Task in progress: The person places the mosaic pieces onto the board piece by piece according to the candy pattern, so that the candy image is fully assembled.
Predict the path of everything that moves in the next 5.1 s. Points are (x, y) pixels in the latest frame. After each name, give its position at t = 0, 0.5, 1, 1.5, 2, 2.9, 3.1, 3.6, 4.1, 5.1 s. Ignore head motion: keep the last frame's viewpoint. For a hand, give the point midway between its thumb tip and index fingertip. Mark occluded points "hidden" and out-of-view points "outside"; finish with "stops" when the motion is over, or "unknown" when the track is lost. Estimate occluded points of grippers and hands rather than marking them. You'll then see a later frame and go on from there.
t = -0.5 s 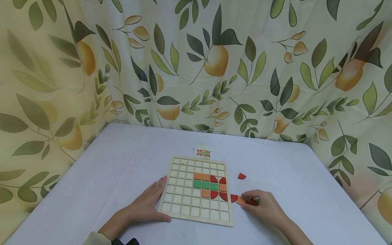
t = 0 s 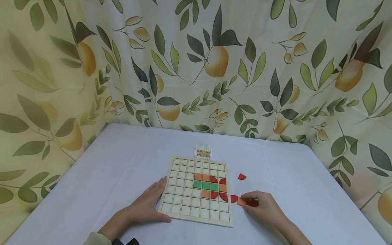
orange square tile: (242, 202) (242, 200) (234, 195) (224, 191) (216, 191) (204, 192) (202, 192) (198, 192) stops
right hand: (247, 201) (247, 199) (240, 194) (231, 191) (223, 191) (210, 191) (207, 191) (204, 191) stops

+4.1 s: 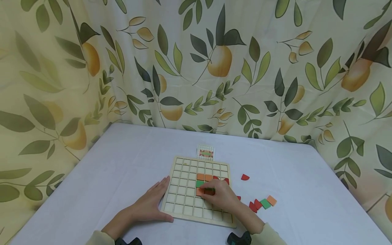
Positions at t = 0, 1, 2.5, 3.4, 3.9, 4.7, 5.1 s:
right hand: (206, 192) (206, 193) (241, 178) (250, 174) stops

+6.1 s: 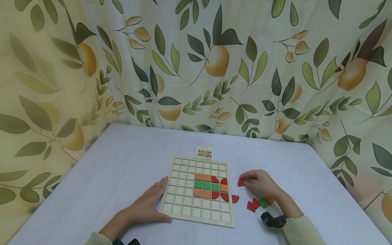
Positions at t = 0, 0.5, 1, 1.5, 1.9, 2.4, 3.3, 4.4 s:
red quarter-circle tile: (241, 183) (240, 182) (236, 179) (224, 177) (215, 177) (203, 177) (193, 175) (192, 176)
right hand: (248, 181) (247, 181) (243, 178) (231, 175) (221, 175) (210, 175) (201, 174) (199, 175)

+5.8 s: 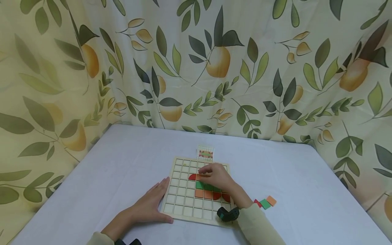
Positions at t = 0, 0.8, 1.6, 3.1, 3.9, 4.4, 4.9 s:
green square tile: (265, 203) (265, 203) (265, 203) (265, 203) (264, 204) (262, 200) (247, 195)
right hand: (205, 175) (226, 179) (246, 187) (268, 202) (269, 203) (268, 200) (252, 194)

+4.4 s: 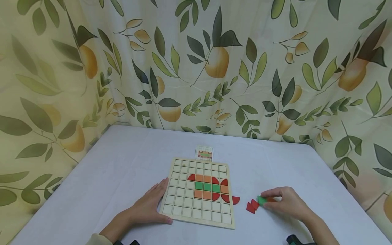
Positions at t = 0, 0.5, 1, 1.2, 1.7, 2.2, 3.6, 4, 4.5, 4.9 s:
green square tile: (262, 200) (246, 195) (229, 193) (223, 190) (213, 188) (205, 187) (192, 185) stops
right hand: (267, 200) (252, 194) (234, 191) (228, 190) (218, 188) (211, 187) (197, 185) stops

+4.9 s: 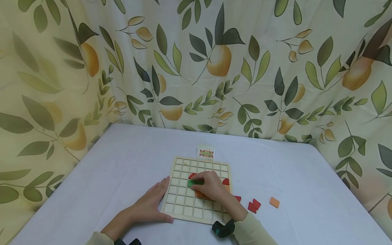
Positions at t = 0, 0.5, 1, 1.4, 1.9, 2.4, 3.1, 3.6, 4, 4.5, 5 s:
red quarter-circle tile: (257, 203) (257, 203) (257, 203) (257, 203) (257, 203) (257, 203) (256, 203) (258, 203) (258, 203) (259, 202) (250, 199)
right hand: (197, 183) (202, 183) (216, 185) (228, 187) (244, 193) (255, 198) (262, 203) (263, 203) (265, 205) (266, 203) (257, 198)

